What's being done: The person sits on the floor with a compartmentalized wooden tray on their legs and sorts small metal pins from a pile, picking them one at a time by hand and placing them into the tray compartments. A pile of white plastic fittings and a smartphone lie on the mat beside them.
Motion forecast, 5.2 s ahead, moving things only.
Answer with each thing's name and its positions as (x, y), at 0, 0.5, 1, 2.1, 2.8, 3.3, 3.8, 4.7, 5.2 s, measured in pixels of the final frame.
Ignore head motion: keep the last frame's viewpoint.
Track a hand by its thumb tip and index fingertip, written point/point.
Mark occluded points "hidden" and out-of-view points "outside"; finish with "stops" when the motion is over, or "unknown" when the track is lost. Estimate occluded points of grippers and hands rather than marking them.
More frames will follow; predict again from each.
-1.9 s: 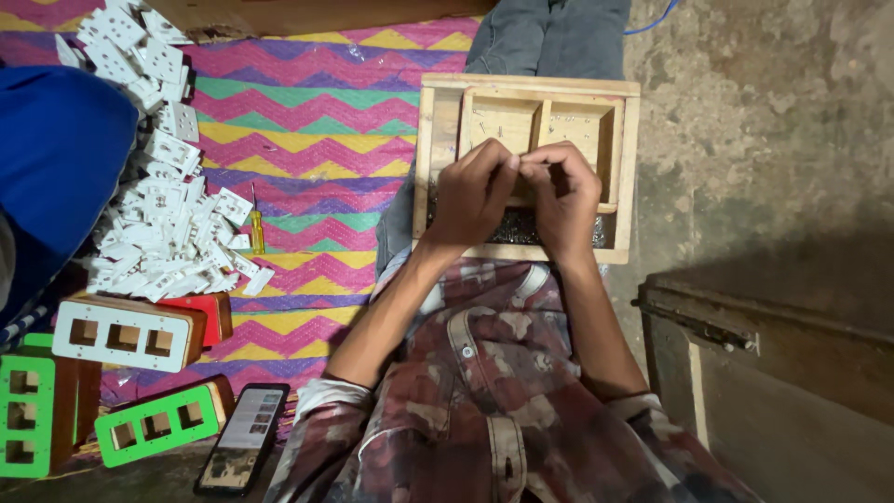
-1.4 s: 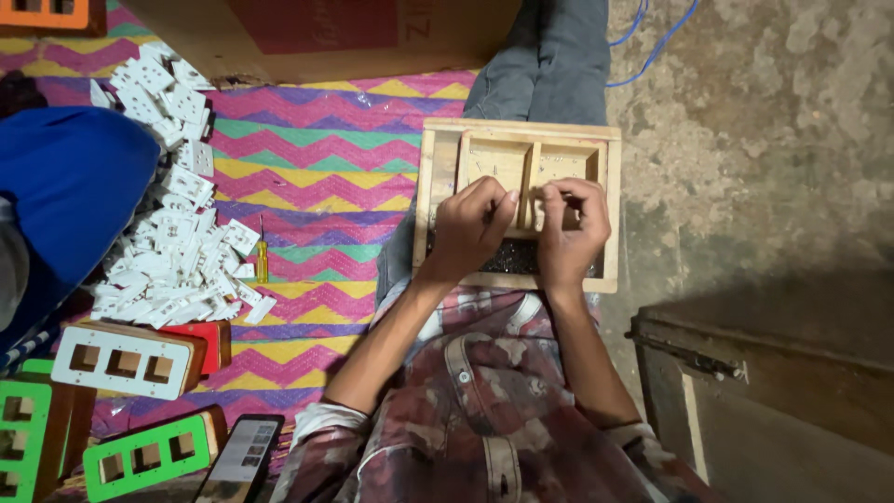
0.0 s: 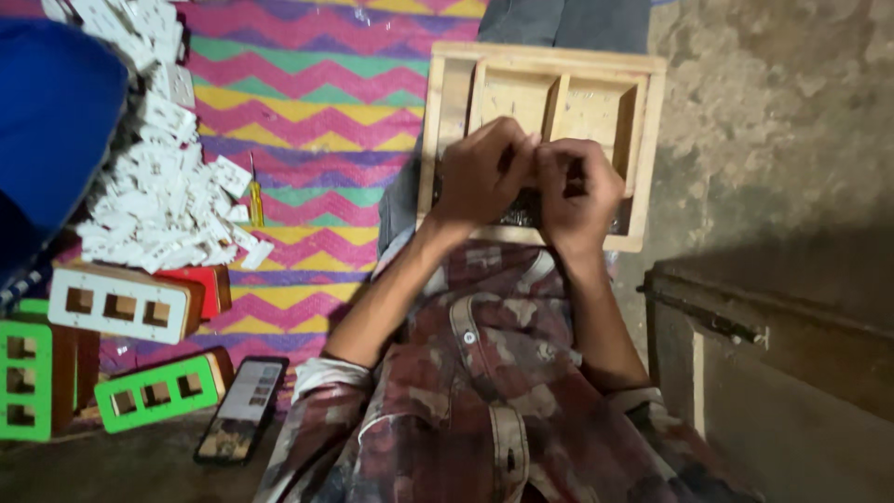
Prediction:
left hand: (534, 135)/(518, 153) (538, 136)/(521, 149) (534, 135)/(517, 153) (530, 130)/(511, 145) (533, 133)/(531, 126) (536, 137)/(539, 125) (537, 135)/(534, 135) (541, 144)/(539, 128) (540, 140)/(547, 131)
right hand: (545, 152)/(552, 152) (497, 232)/(511, 209) (503, 222)/(505, 212) (520, 209)/(522, 197) (544, 149)/(547, 143) (546, 160)/(550, 154) (542, 153)/(553, 154) (541, 152)/(555, 148) (551, 148)/(565, 149)

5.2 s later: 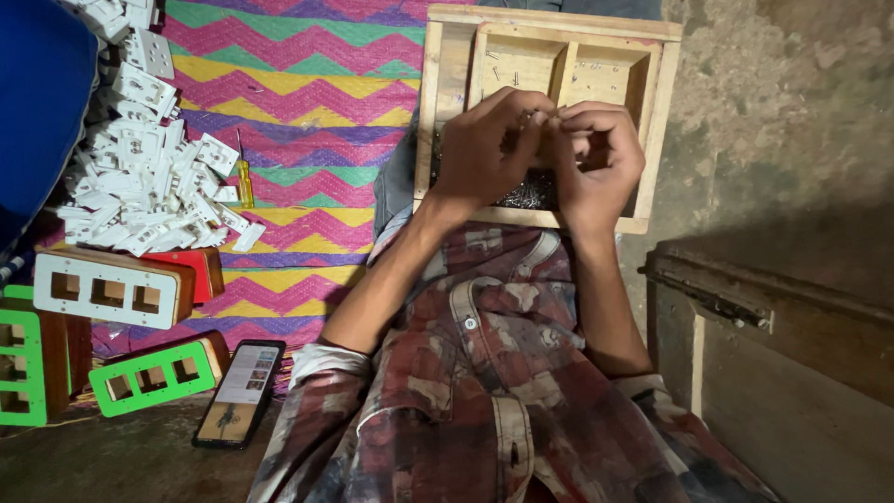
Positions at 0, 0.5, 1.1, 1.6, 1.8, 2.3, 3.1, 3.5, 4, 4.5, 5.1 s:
small metal pin: (550, 116) (552, 119) (556, 117) (552, 120) (548, 120) (561, 118) (568, 120) (568, 121) stops
left hand: (543, 115)/(551, 106) (554, 127)/(551, 110) (543, 125)/(550, 111) (539, 126)/(549, 114) (539, 125)/(543, 120) (544, 125)/(541, 126) (554, 118)/(553, 122) (550, 123)/(552, 123) stops
right hand: (554, 124)/(569, 125) (562, 123)/(576, 124) (562, 124)/(578, 118) (556, 129)/(574, 125) (551, 131)/(564, 130) (576, 121)/(573, 114) (574, 127)/(574, 117) (577, 126)/(575, 118) (569, 129)/(569, 120) (581, 126)/(578, 117) (571, 127)/(567, 116)

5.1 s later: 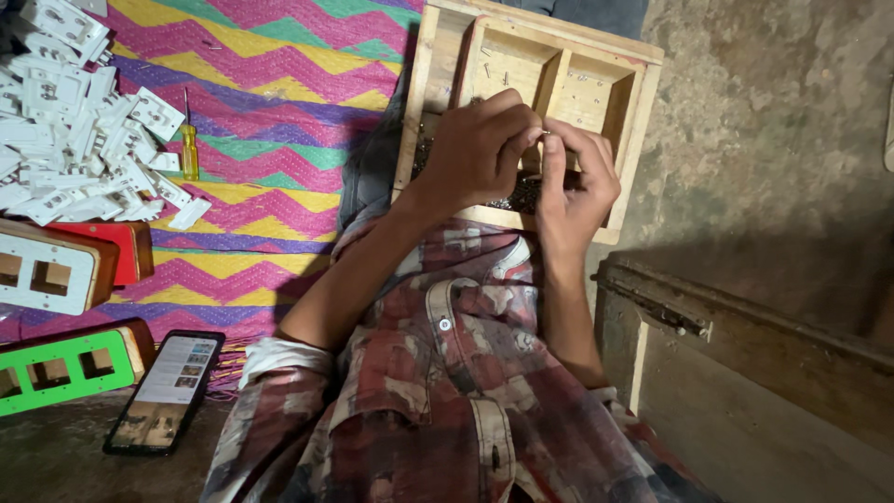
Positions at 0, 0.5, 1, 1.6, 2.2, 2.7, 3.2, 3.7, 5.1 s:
small metal pin: hidden hidden hidden hidden hidden (543, 180) (518, 130) (519, 152) (529, 137)
left hand: (536, 126)/(530, 131) (534, 132)/(528, 134) (532, 128)/(522, 127) (536, 102)/(517, 87) (506, 89)/(501, 95) (528, 122)/(524, 115) (509, 132)/(509, 122) (512, 158)/(515, 154) (508, 134)/(518, 125)
right hand: (552, 134)/(550, 122) (548, 141)/(549, 133) (551, 140)/(551, 132) (559, 186)/(564, 173) (519, 202)/(522, 195) (554, 184)/(558, 178) (526, 142)/(528, 128) (516, 169)/(515, 149) (547, 139)/(560, 112)

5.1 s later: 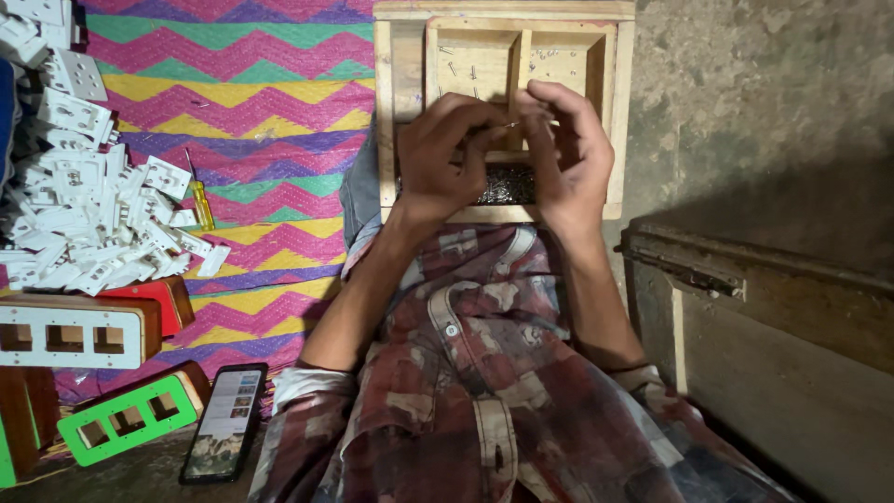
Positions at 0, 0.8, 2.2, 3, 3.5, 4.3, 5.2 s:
left hand: (490, 125)/(497, 115) (488, 124)/(496, 116) (493, 121)/(498, 116) (499, 121)/(486, 132) (493, 117)/(477, 136) (480, 95)/(460, 111) (483, 100)/(472, 95)
right hand: (530, 123)/(536, 92) (529, 125)/(531, 101) (523, 128)/(520, 117) (516, 134)/(512, 122) (507, 139)/(509, 126) (548, 111)/(559, 106) (498, 158)/(504, 143)

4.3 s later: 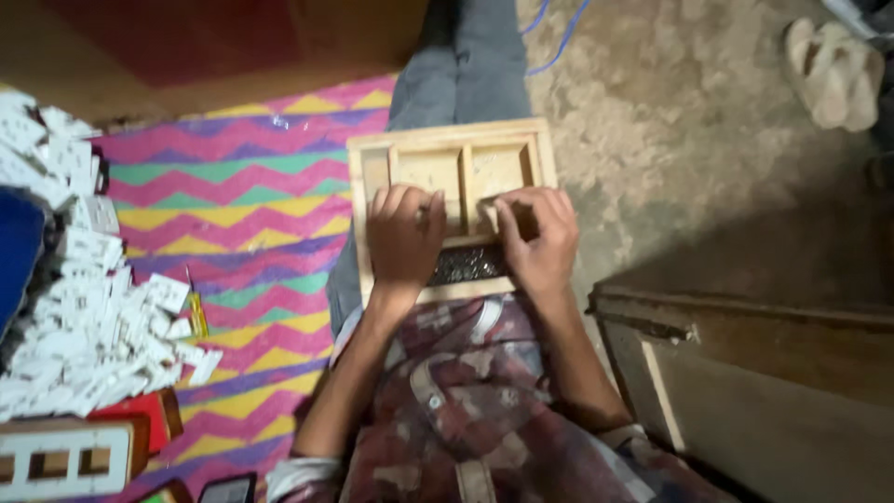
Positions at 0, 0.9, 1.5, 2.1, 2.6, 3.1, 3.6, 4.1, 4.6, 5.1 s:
wooden compartment tray: (455, 212) (455, 212) (455, 212) (489, 246) (509, 258) (514, 260) (502, 277) (479, 243) (470, 238) (453, 216)
left hand: (441, 195)/(427, 209) (444, 198)/(434, 195) (455, 218)/(432, 192) (446, 227)/(422, 187) (457, 250)/(441, 207) (476, 272)/(451, 223) (466, 305)/(440, 265) (455, 238)/(415, 189) (439, 226)/(402, 177) (420, 211)/(391, 173)
right hand: (499, 201)/(506, 196) (463, 243)/(466, 230) (487, 251)/(492, 241) (464, 278)/(472, 249) (458, 319)/(469, 273) (475, 325)/(485, 293) (466, 348)/(481, 308) (470, 298)/(472, 263) (443, 291)/(450, 252) (474, 215)/(477, 208)

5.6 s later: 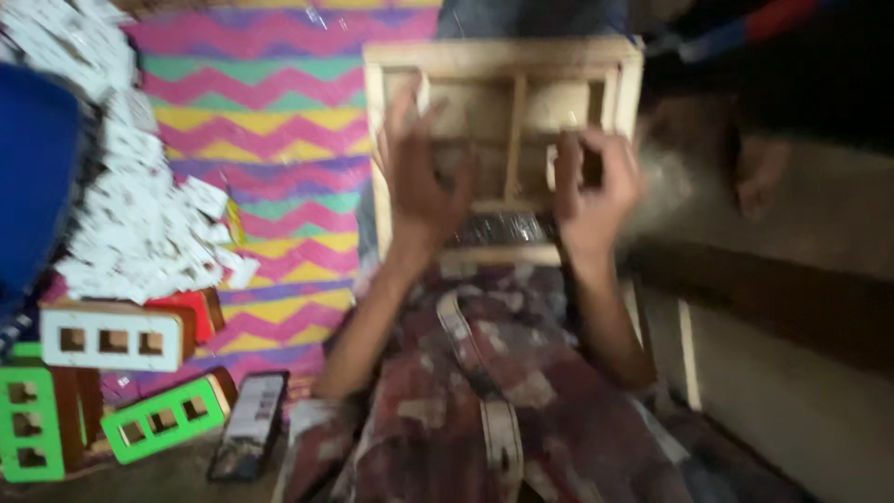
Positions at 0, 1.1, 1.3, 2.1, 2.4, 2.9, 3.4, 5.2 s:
blue cable: (747, 31) hidden hidden (633, 213) (632, 216) (623, 233) (634, 198) hidden
left hand: (469, 148)/(441, 99) (469, 138)/(451, 102) (463, 134)/(448, 103) (447, 125)/(438, 114) (443, 128)/(436, 121) (436, 137)/(420, 118) (438, 140)/(422, 134) (441, 125)/(436, 121)

